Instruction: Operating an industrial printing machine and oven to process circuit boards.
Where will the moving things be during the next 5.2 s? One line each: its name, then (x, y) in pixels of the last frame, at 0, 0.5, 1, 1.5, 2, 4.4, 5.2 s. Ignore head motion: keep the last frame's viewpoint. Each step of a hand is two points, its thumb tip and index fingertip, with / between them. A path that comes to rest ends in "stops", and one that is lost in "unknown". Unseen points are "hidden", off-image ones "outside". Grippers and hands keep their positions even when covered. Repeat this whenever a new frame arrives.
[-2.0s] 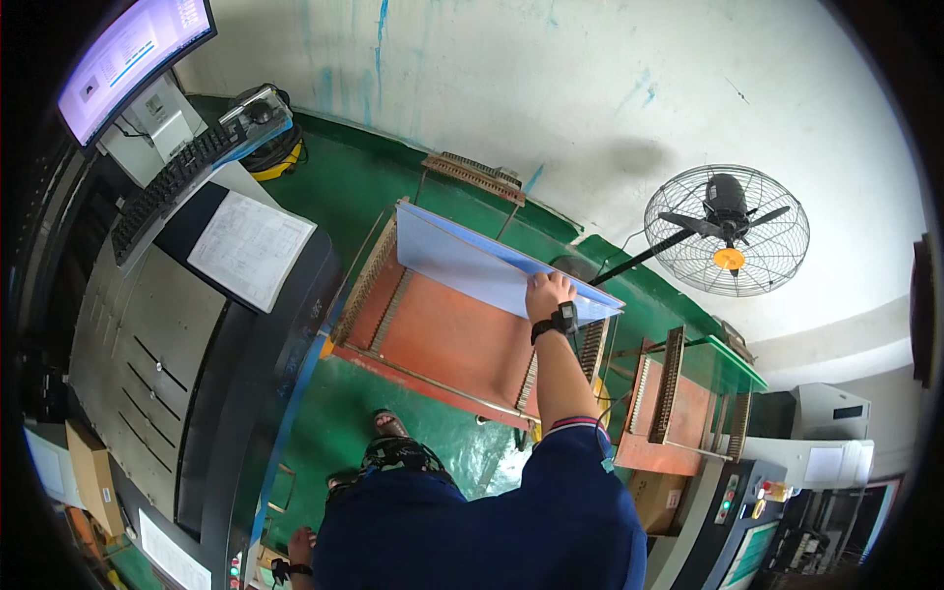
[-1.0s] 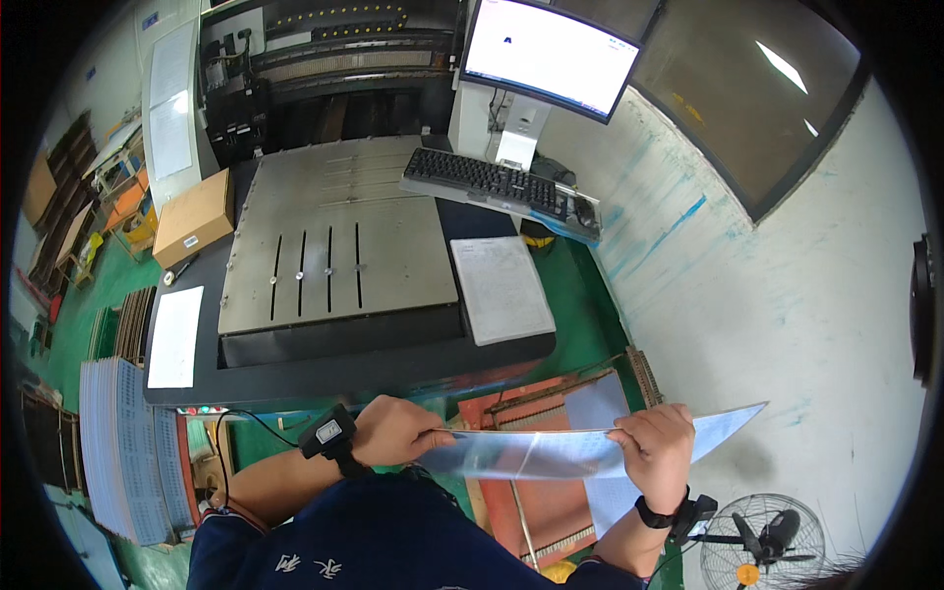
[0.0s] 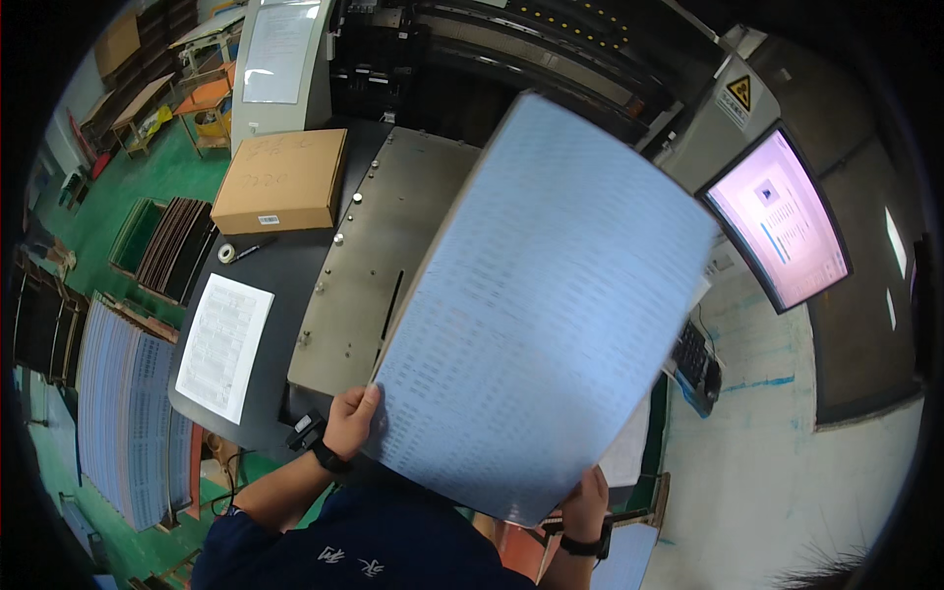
light blue circuit board panel: (531, 302) (421, 244) (421, 234) (423, 234) (423, 234) hidden hidden
left hand: (375, 387)/(386, 407) (368, 357)/(370, 337) (369, 359)/(368, 339) (367, 354)/(369, 333) (346, 399)/(343, 377) outside unknown
right hand: (589, 465)/(572, 451) (495, 334)/(498, 328) (473, 345)/(483, 328) (474, 441)/(481, 418) (483, 448)/(487, 427) outside unknown

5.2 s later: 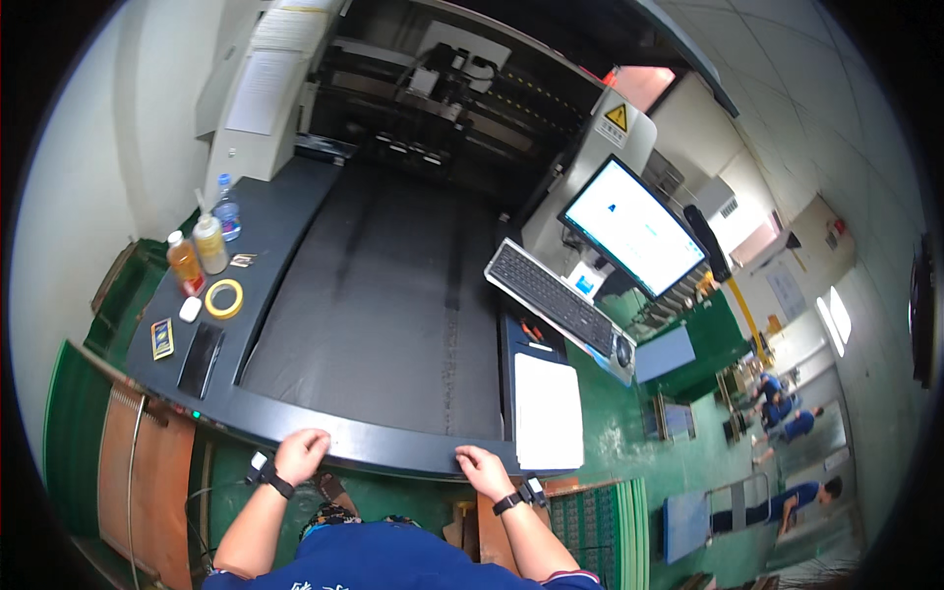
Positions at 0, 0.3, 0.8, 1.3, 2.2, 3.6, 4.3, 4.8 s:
green circuit board panel: hidden hidden (363, 230) (363, 230) (363, 230) (390, 210) stops
left hand: (325, 445)/(325, 442) (298, 412)/(296, 414) (301, 411)/(299, 413) (299, 394)/(298, 397) (301, 391)/(299, 397) (283, 327)/(278, 310) (269, 326)/(260, 302) (268, 321)/(258, 299)
right hand: (463, 461)/(460, 453) (457, 459)/(456, 452) (467, 427)/(465, 424) (463, 400)/(459, 397) (424, 322)/(421, 319) (495, 394)/(494, 368) (498, 398)/(499, 366) (502, 400)/(501, 367)

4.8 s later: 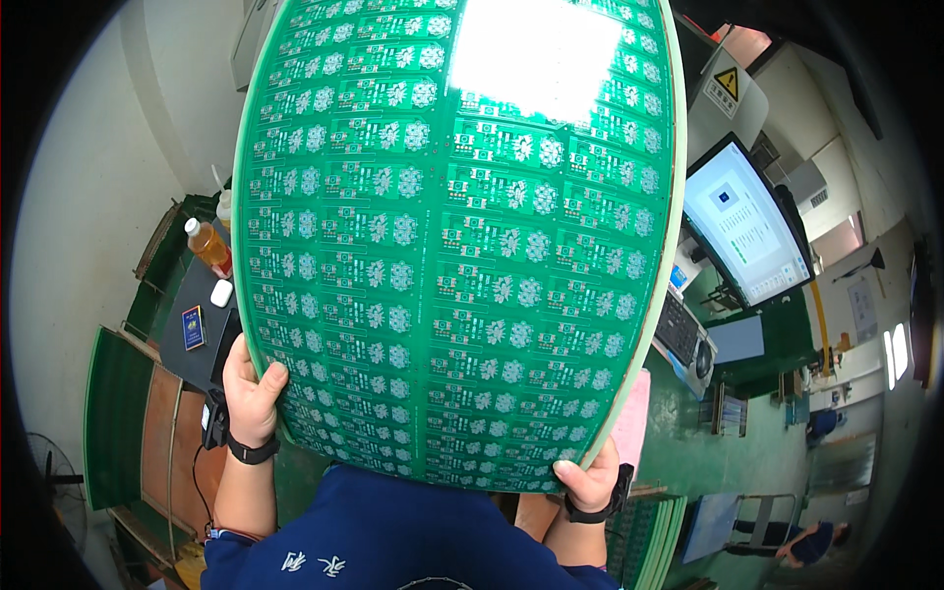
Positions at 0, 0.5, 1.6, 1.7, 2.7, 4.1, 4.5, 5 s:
green circuit board panel: (440, 214) (439, 215) (449, 223) (447, 224) (427, 232) (428, 241) (445, 290) (435, 318)
right hand: (561, 466)/(569, 422) (563, 466)/(570, 426) (564, 475)/(575, 429) (564, 473)/(575, 427) (560, 475)/(566, 425) (588, 462)/(567, 414) (540, 426)/(533, 404) (525, 419)/(519, 399)

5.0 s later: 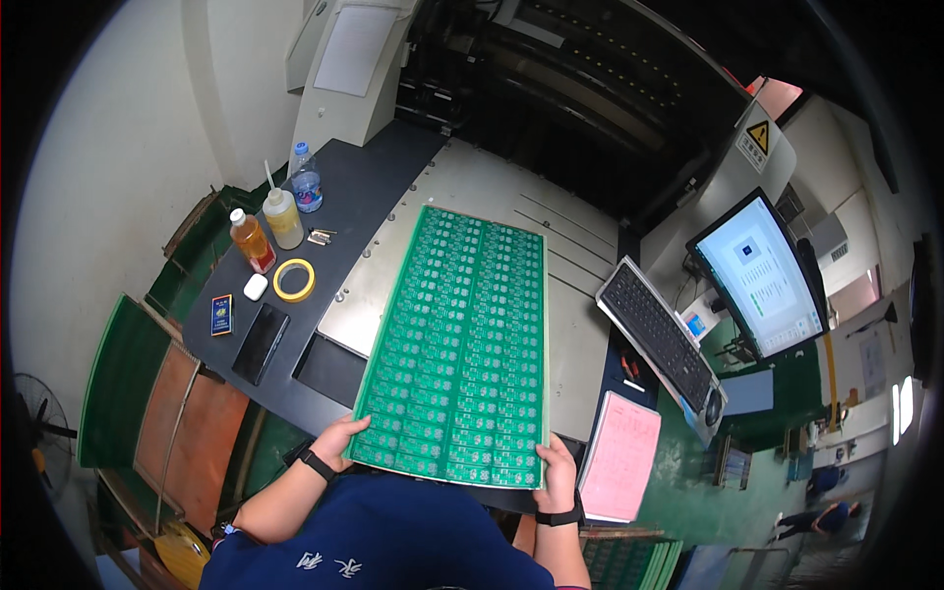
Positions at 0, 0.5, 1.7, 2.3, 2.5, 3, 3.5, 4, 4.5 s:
green circuit board panel: (465, 342) (461, 336) (472, 335) (462, 240) stops
left hand: (370, 418)/(383, 412) (360, 405)/(372, 401) (391, 288)/(390, 284) (409, 336)/(404, 316) (407, 333)/(401, 318) (406, 331)/(402, 316) (402, 329)/(402, 313) (403, 335)/(400, 311) (413, 450)/(401, 419)
right hand: (538, 449)/(535, 429) (535, 439)/(534, 418) (555, 444)/(539, 446) (485, 352)/(498, 342) (480, 357)/(495, 342) (496, 453)/(500, 436) (514, 477)/(516, 469) (512, 487)/(521, 471) outside

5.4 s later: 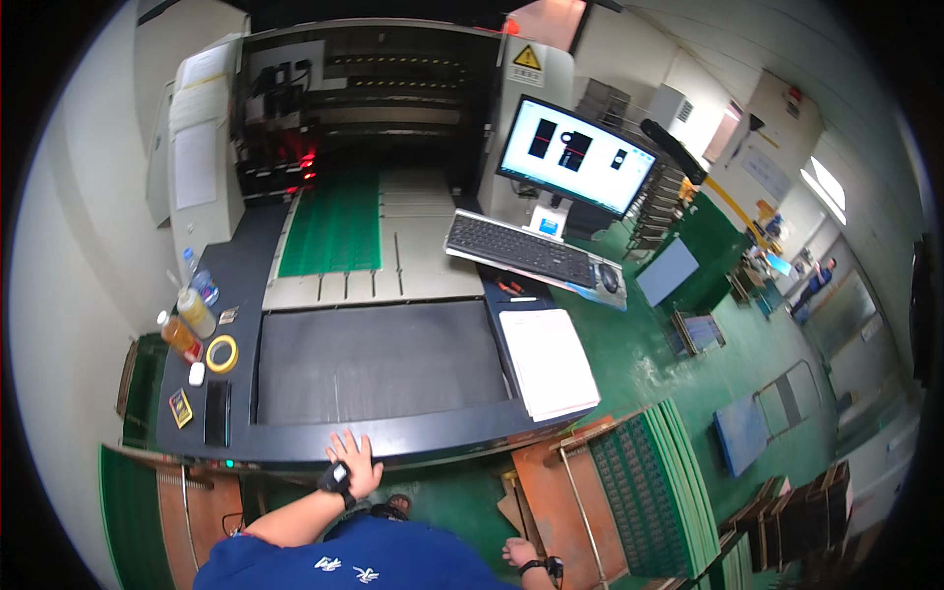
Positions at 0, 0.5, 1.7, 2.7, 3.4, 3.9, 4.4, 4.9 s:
left hand: (379, 469)/(364, 439) (433, 539)/(439, 545) outside outside outside outside outside outside
right hand: (506, 542)/(502, 543) outside/(475, 589) outside outside outside outside outside outside

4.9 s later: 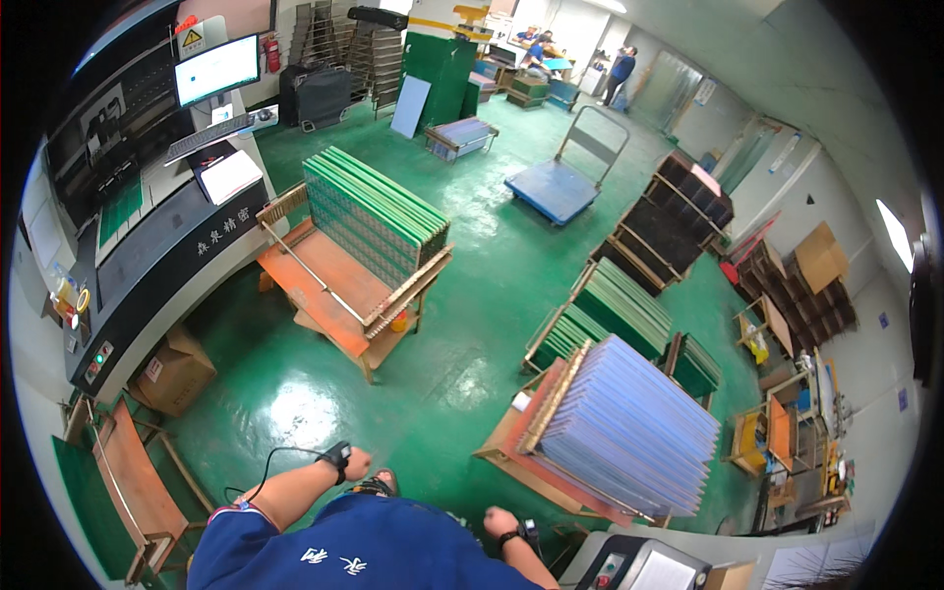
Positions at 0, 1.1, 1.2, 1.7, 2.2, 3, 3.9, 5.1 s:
left hand: (367, 469)/(365, 467) (490, 301)/(486, 305) (499, 285)/(495, 289) (531, 190)/(528, 195) (453, 197)/(452, 203) (460, 110)/(458, 112) (512, 122)/(510, 123) (587, 119)/(585, 120)
right hand: (487, 517)/(486, 516) (563, 300)/(560, 301) (568, 304)/(566, 307) (575, 332)/(577, 336) (575, 203)/(575, 207) (553, 169)/(553, 174) (583, 135)/(582, 139) (633, 143)/(633, 146)

